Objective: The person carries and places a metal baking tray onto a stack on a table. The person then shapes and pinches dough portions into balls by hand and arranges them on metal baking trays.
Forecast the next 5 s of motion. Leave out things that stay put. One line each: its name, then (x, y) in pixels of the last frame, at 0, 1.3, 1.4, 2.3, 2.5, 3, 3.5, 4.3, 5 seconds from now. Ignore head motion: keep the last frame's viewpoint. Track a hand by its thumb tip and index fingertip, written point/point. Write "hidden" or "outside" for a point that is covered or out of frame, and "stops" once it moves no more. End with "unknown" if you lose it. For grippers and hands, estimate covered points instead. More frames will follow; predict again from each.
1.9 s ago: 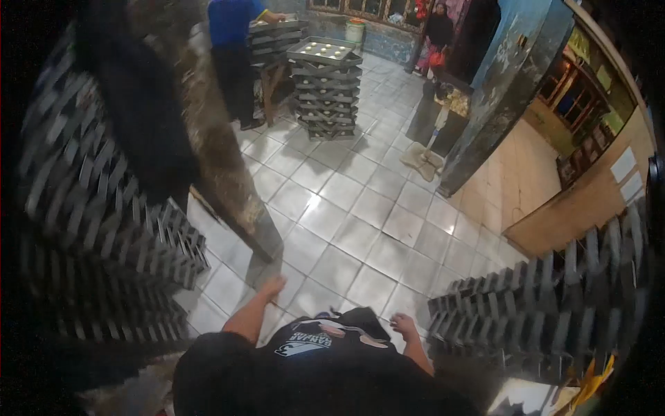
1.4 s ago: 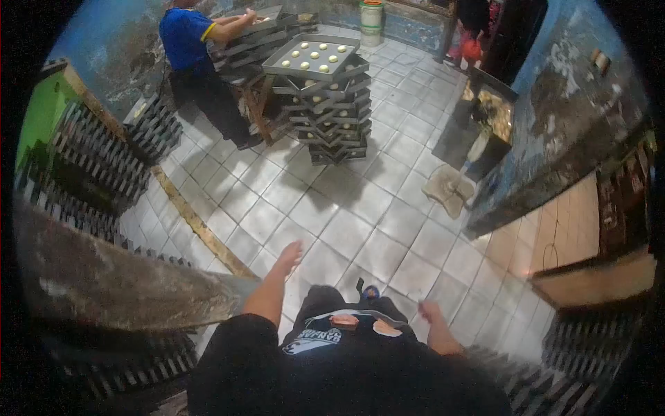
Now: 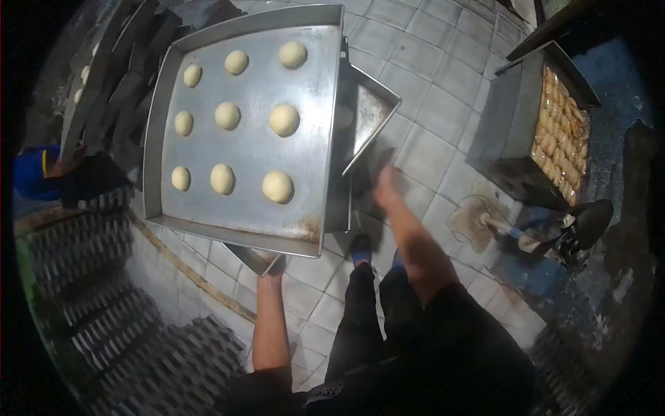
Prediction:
square metal baking tray: (244, 130) (247, 129) (246, 126) (228, 95) (213, 68) stops
left hand: (250, 231)/(259, 215) (298, 216)/(310, 195) (304, 217)/(315, 196) (316, 213)/(316, 208) (340, 258)/(337, 248) (378, 41)/(385, 47) outside outside outside
right hand: (386, 153)/(366, 156) (368, 53)/(365, 68) (360, 53)/(355, 74) (320, 19)/(306, 48) outside/(380, 18) outside outside outside (129, 43)/(127, 48)

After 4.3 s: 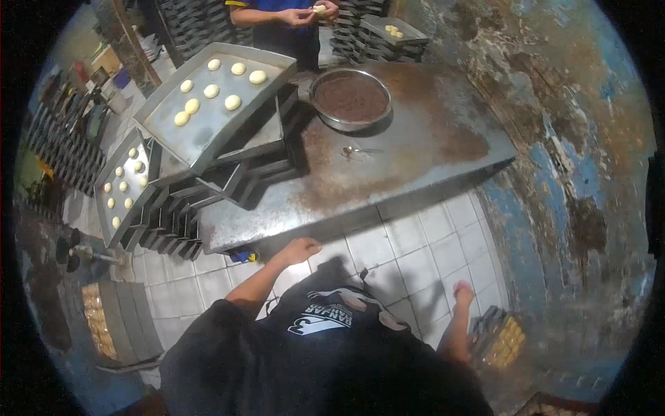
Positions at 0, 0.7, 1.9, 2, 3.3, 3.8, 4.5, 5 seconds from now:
metal spoon: (359, 151) (359, 151) hidden hidden (395, 146) (355, 122) (353, 125) (372, 148)
pale dough ball: hidden hidden (184, 106) (186, 108) (380, 171) (326, 133) (341, 115) (375, 145)
left hand: (321, 248)/(318, 245) (339, 248)/(331, 251) (185, 120)/(179, 114) (185, 120)/(179, 115) (393, 165)/(391, 160) (339, 126)/(330, 120) (351, 108)/(339, 106) (392, 145)/(381, 134)
right hand: (460, 281)/(457, 284) (370, 152)/(365, 146) (183, 98)/(185, 95) (184, 104)/(184, 98) (402, 146)/(403, 144) (356, 108)/(358, 110) (360, 119)/(354, 113) (389, 130)/(386, 125)

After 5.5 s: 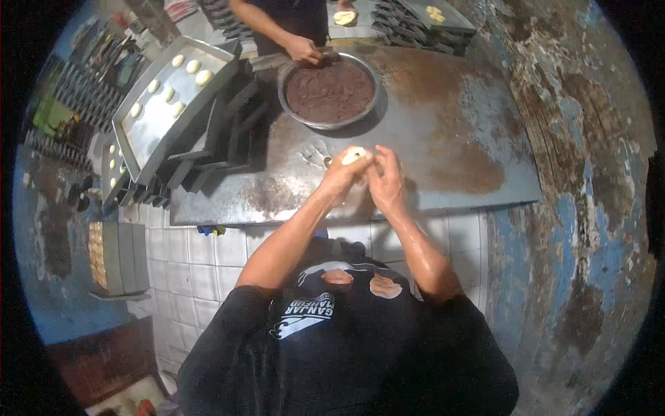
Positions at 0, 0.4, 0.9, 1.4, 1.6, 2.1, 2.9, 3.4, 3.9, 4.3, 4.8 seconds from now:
square metal baking tray: (171, 102) (171, 102) (171, 102) (171, 102) (171, 102) (171, 102) (171, 102) (171, 102) (171, 101) (167, 103) (116, 134)
pale dough ball: (355, 156) (364, 185) (339, 202) (372, 185) (355, 186) (277, 167) (160, 146) stops
left hand: (369, 156)/(372, 158) (376, 191)/(378, 161) (350, 188)/(354, 198) (383, 190)/(367, 152) (371, 192)/(368, 172) (244, 158)/(245, 139) (194, 263)/(194, 259) (127, 190)/(126, 186) (126, 161)/(145, 157) (136, 168)/(144, 166) (100, 188)/(106, 185)
right hand: (376, 165)/(381, 142) (371, 185)/(370, 181) (399, 201)/(411, 203) (383, 177)/(383, 162) (364, 180)/(356, 165) (265, 154)/(256, 153) (133, 161)/(130, 152) (190, 202)/(196, 205) (246, 203)/(248, 204) (228, 200)/(233, 199) (178, 214)/(181, 216)

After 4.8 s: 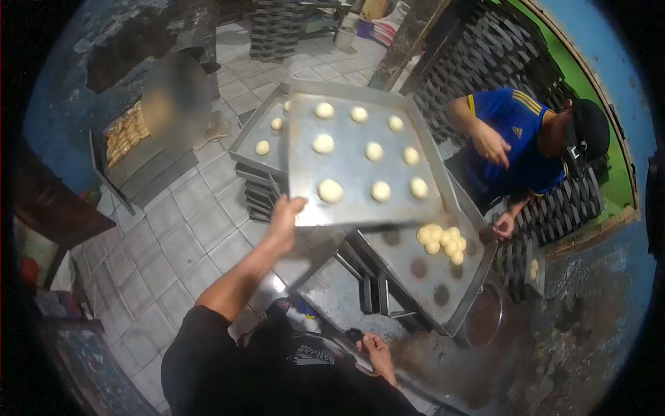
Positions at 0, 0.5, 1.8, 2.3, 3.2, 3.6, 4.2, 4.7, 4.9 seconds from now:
square metal baking tray: (364, 156) (306, 129) (312, 128) stops
metal spoon: (440, 362) (440, 362) (440, 362) (452, 352) (444, 358) stops
pale dough ball: hidden hidden (414, 379) (460, 345) (448, 329) (460, 369) (456, 402) (457, 390) (467, 379)
left hand: (304, 200)/(304, 196) (274, 159)/(278, 163) (411, 387)/(410, 378) (462, 356)/(471, 340) (451, 337)/(453, 328) (460, 379)/(463, 369) (461, 409)/(465, 402) (471, 392)/(468, 388) (476, 375)/(477, 361)
right hand: (366, 337)/(363, 337) (357, 324)/(351, 326) (416, 386)/(421, 382) (450, 360)/(448, 359) (444, 366)/(446, 362) (468, 382)/(477, 373) (463, 408)/(464, 404) (476, 397)/(488, 390) (467, 385)/(474, 374)

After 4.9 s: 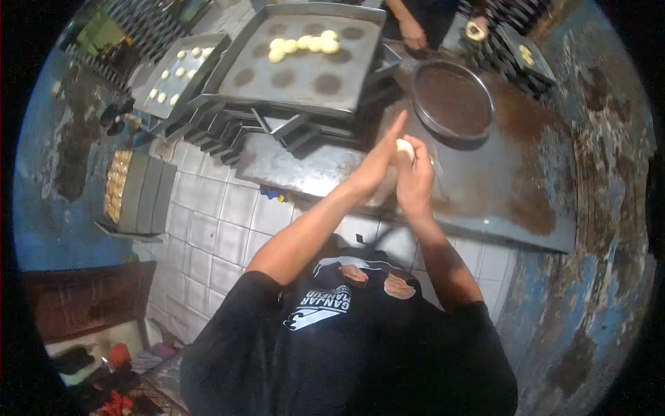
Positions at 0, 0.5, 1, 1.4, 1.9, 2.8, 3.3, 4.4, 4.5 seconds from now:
metal spoon: (435, 166) (435, 166) (435, 166) (435, 166) (435, 166) (438, 137) (437, 110) (429, 166) (429, 166)
pale dough ball: (404, 151) (321, 78) stops
pale dough ball: (330, 46) (330, 46) (330, 51) (388, 144) (447, 217) (406, 130) (410, 110) (440, 178) (442, 189)
left hand: (392, 131)/(404, 118) (239, 94)/(233, 77) (255, 75)/(263, 67) (378, 124)/(386, 125) (454, 200)/(452, 216) (418, 136)/(419, 120) (423, 111)/(414, 96) (465, 181)/(466, 184) (468, 195)/(467, 185)
right hand: (387, 152)/(399, 134) (299, 86)/(309, 65) (323, 44)/(332, 45) (384, 144)/(396, 136) (451, 224)/(458, 216) (439, 142)/(438, 141) (444, 115)/(443, 111) (466, 194)/(473, 180) (460, 202)/(462, 192)

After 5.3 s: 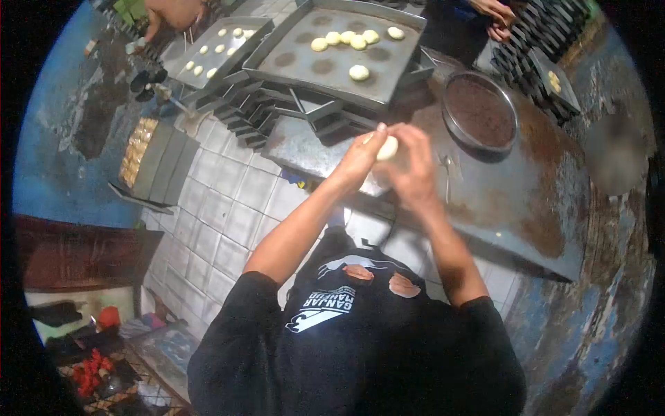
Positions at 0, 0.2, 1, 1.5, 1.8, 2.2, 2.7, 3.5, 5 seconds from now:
metal spoon: (448, 175) (448, 175) (448, 175) (448, 175) (448, 175) (448, 175) (468, 119) (450, 145) hidden
pale dough ball: (386, 148) (355, 124) (321, 66) stops
pale dough ball: (319, 44) (319, 44) (318, 45) (356, 106) (436, 189) (413, 203) (426, 132) (422, 130) (368, 158)
left hand: (384, 125)/(398, 131) (331, 84)/(346, 77) (246, 86)/(247, 77) (340, 90)/(353, 92) (441, 176)/(441, 190) (423, 210)/(426, 199) (441, 131)/(438, 119) (428, 129)/(426, 122) (379, 144)/(391, 135)
right hand: (387, 152)/(401, 125) (342, 91)/(340, 92) (301, 34)/(306, 31) (347, 102)/(349, 87) (438, 201)/(437, 193) (429, 196)/(429, 190) (468, 129)/(470, 129) (456, 163)/(455, 155) (386, 149)/(385, 119)

